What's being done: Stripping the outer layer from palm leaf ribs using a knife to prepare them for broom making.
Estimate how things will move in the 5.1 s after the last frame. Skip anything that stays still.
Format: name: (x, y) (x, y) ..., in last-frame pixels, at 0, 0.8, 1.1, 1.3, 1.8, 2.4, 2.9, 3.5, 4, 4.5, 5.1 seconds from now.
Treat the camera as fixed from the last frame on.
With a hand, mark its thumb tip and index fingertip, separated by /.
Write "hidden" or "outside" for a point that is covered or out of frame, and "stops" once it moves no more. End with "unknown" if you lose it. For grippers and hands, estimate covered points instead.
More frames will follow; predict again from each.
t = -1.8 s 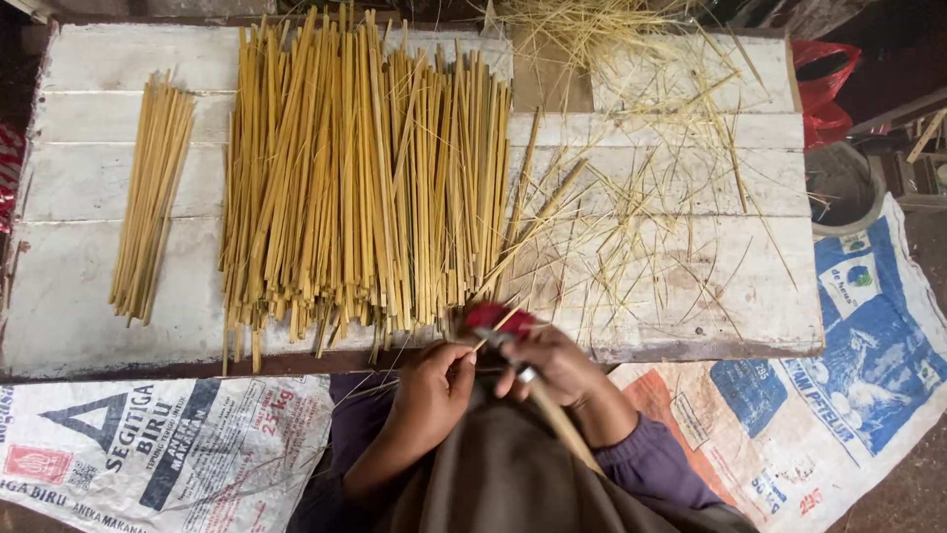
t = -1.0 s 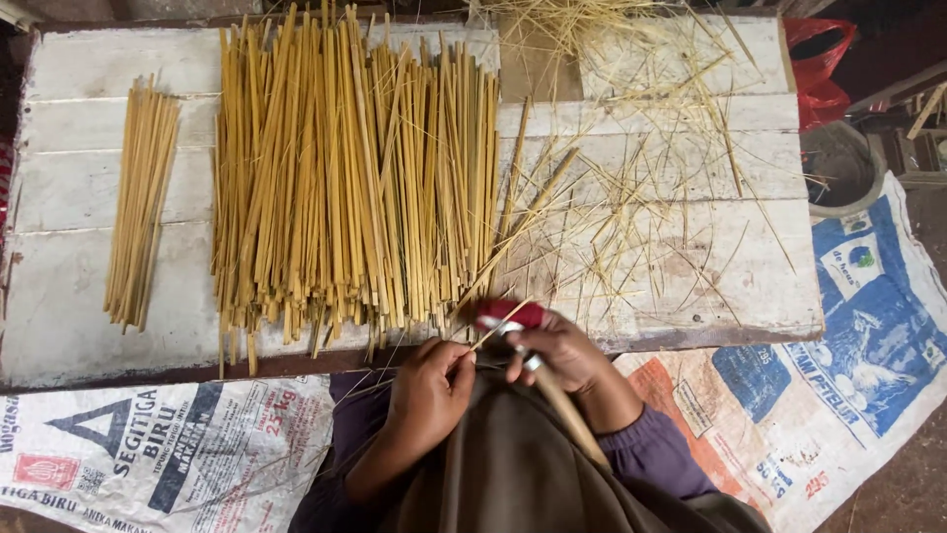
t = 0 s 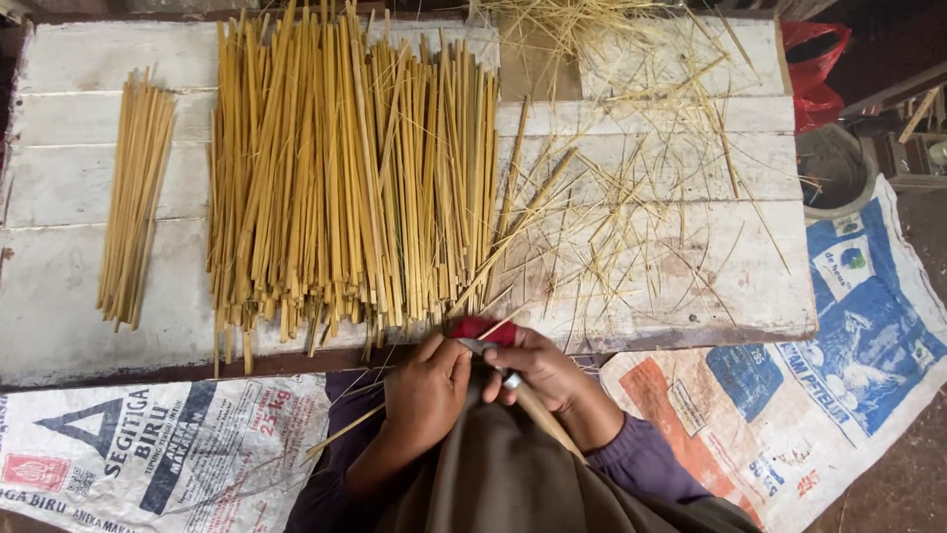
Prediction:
wooden-handled knife: (524, 397) (579, 381) (534, 401) (605, 356) (573, 373) (547, 383) (608, 336) (435, 325) (612, 344) (648, 358) (632, 342)
thin palm leaf rib: (422, 381) (491, 359) (492, 336) (515, 321) (515, 320) (497, 320) (483, 334) (323, 270) (176, 212) stops
thin palm leaf rib: (513, 230) (513, 230) (513, 230) (513, 230) (513, 230) (513, 230) (513, 230) (513, 230) (513, 230) (593, 256) (572, 274)
left hand: (464, 353)/(462, 358) (497, 358)/(506, 354) (476, 359)/(467, 383) (464, 377)/(468, 371) (470, 366)/(472, 360) (465, 352)/(467, 348) (404, 398)/(410, 393) (146, 276)/(94, 267) (446, 283)/(430, 254) (536, 288)/(546, 277) (488, 345)/(490, 334)
right hand: (484, 357)/(463, 334) (571, 300)/(529, 287) (489, 352)/(469, 341) (575, 281)/(569, 287) (537, 317)/(524, 317) (504, 330)/(483, 309) (583, 260)/(566, 238) (368, 256)/(346, 246) (609, 269)/(597, 251) (648, 261)/(611, 259) (602, 257)/(583, 241)

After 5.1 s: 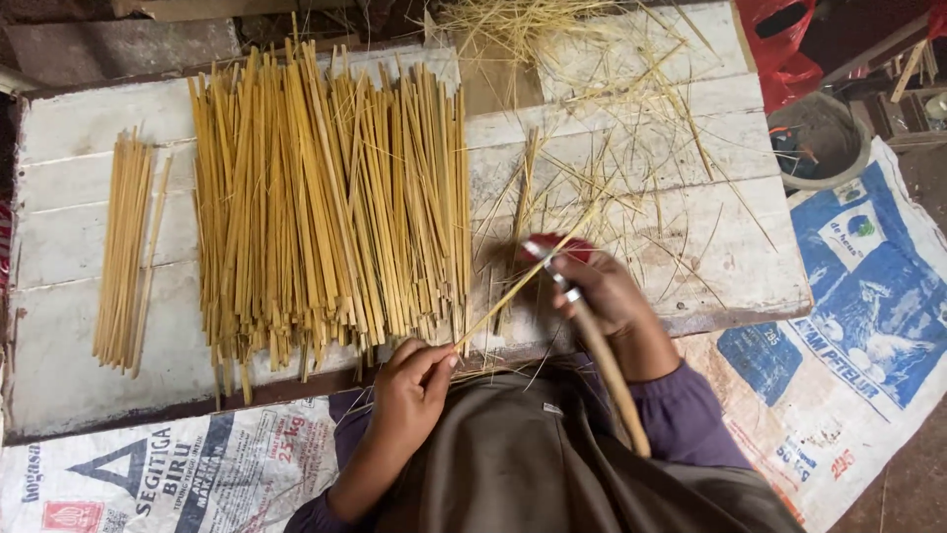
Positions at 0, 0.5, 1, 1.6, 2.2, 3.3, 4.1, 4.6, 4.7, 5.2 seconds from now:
wooden-handled knife: (595, 341) (520, 388) (532, 381) (553, 375) (535, 382) (531, 380) (604, 328) (521, 387) (536, 375) (568, 358)
thin palm leaf rib: (525, 280) (501, 288) (491, 307) (493, 288) (497, 291) (509, 293) (511, 296) (498, 295) (492, 302) (504, 296)
right hand: (556, 260)/(538, 246) (478, 343)/(467, 332) (489, 328)/(460, 301) (498, 318)/(485, 308) (482, 331)/(459, 312) (494, 339)/(480, 279) (568, 252)/(567, 259) (474, 340)/(451, 313) (486, 317)/(456, 297) (521, 286)/(498, 268)

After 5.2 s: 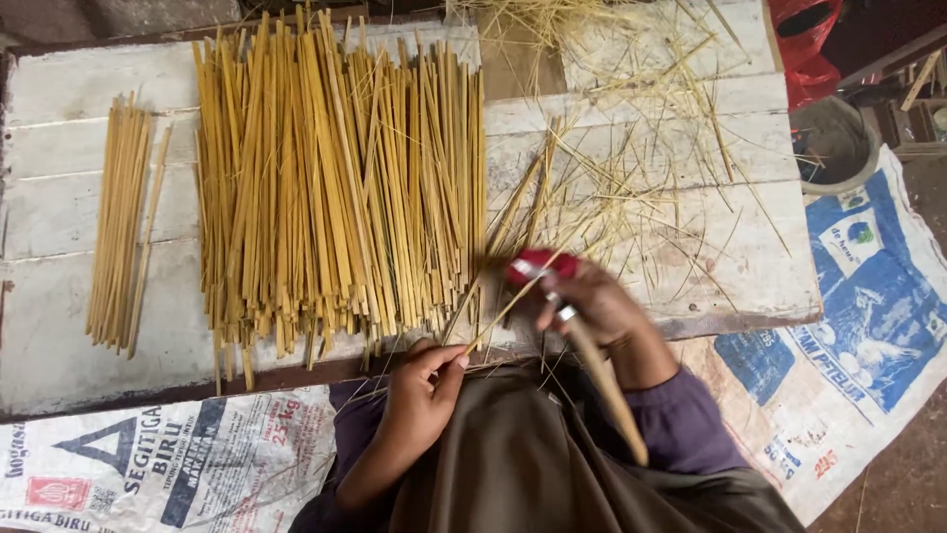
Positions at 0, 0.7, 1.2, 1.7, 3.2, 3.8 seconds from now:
wooden-handled knife: (587, 355) (568, 366) (528, 382) (546, 371) (551, 388) (632, 355)
thin palm leaf rib: (525, 289) (529, 288) (500, 300) (478, 311) (494, 330) (395, 311)
left hand: (464, 359)/(469, 348) (461, 357)/(464, 347) (460, 342)/(461, 329) (450, 347)/(449, 330) (476, 358)/(483, 353) (406, 331)/(436, 310)
right hand: (544, 280)/(518, 259) (524, 308)/(520, 300) (480, 334)/(462, 315) (496, 317)/(473, 288) (505, 341)/(478, 314) (613, 264)/(596, 224)

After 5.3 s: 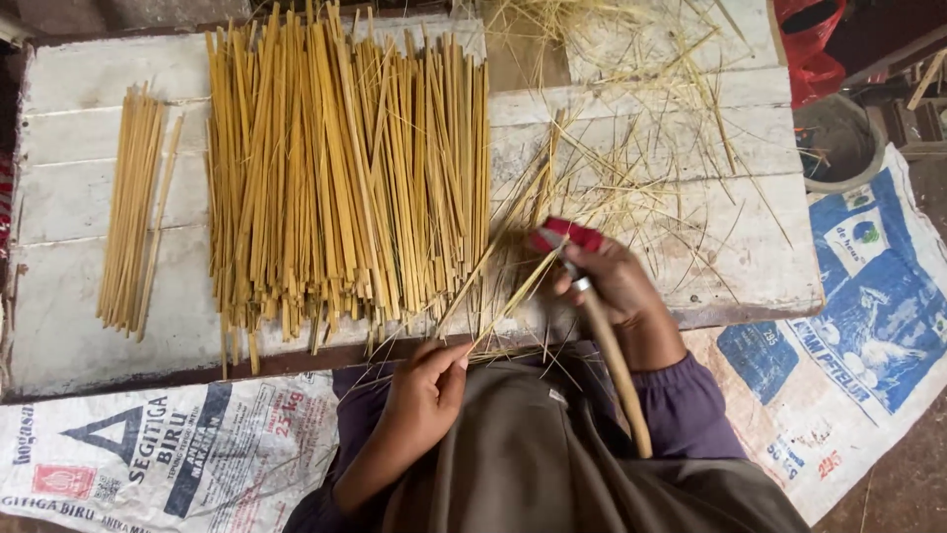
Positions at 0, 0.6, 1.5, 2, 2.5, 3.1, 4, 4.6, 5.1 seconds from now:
wooden-handled knife: (607, 338) (555, 376) (549, 385) (606, 349) (610, 349) (568, 348) (535, 377) (574, 354) (616, 353)
thin palm leaf rib: (518, 296) (503, 305) (511, 303) (514, 309) (516, 314) (495, 299) (485, 316) (477, 325) (417, 304)
left hand: (461, 363)/(470, 342) (458, 365)/(468, 351) (464, 368)/(473, 361) (462, 365)/(467, 357) (456, 372)/(459, 361) (448, 344)/(451, 340) (470, 338)/(471, 330) (467, 340)/(467, 337) (415, 319)/(421, 309)
right hand: (570, 249)/(548, 232) (511, 325)/(486, 280) (502, 333)/(476, 308) (565, 268)/(549, 262) (580, 270)/(570, 271) (532, 287)/(526, 286) (493, 336)/(474, 315) (537, 287)/(518, 260) (669, 229)/(562, 229)

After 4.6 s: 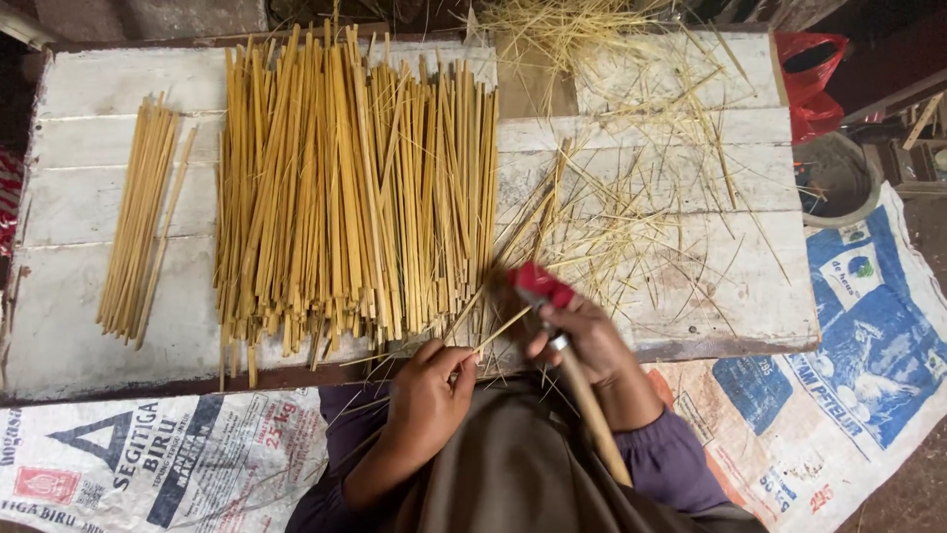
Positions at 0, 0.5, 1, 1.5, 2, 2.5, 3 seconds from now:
wooden-handled knife: (577, 379) (620, 382) (567, 391) (583, 356) (602, 356) (609, 354) (538, 397)
thin palm leaf rib: (481, 345) (426, 326) (522, 314) (520, 297) (517, 308) (511, 312) (505, 314)
left hand: (471, 360)/(470, 357) (423, 341)/(430, 332) (478, 368)/(485, 362) (464, 363)/(467, 361) (450, 378)/(452, 371) (425, 384)/(427, 368) (464, 361)/(472, 354)
right hand: (542, 311)/(524, 282) (677, 262)/(570, 255) (529, 323)/(503, 294) (555, 281)/(543, 242) (575, 269)/(560, 247) (579, 274)/(563, 279) (497, 345)/(482, 338)

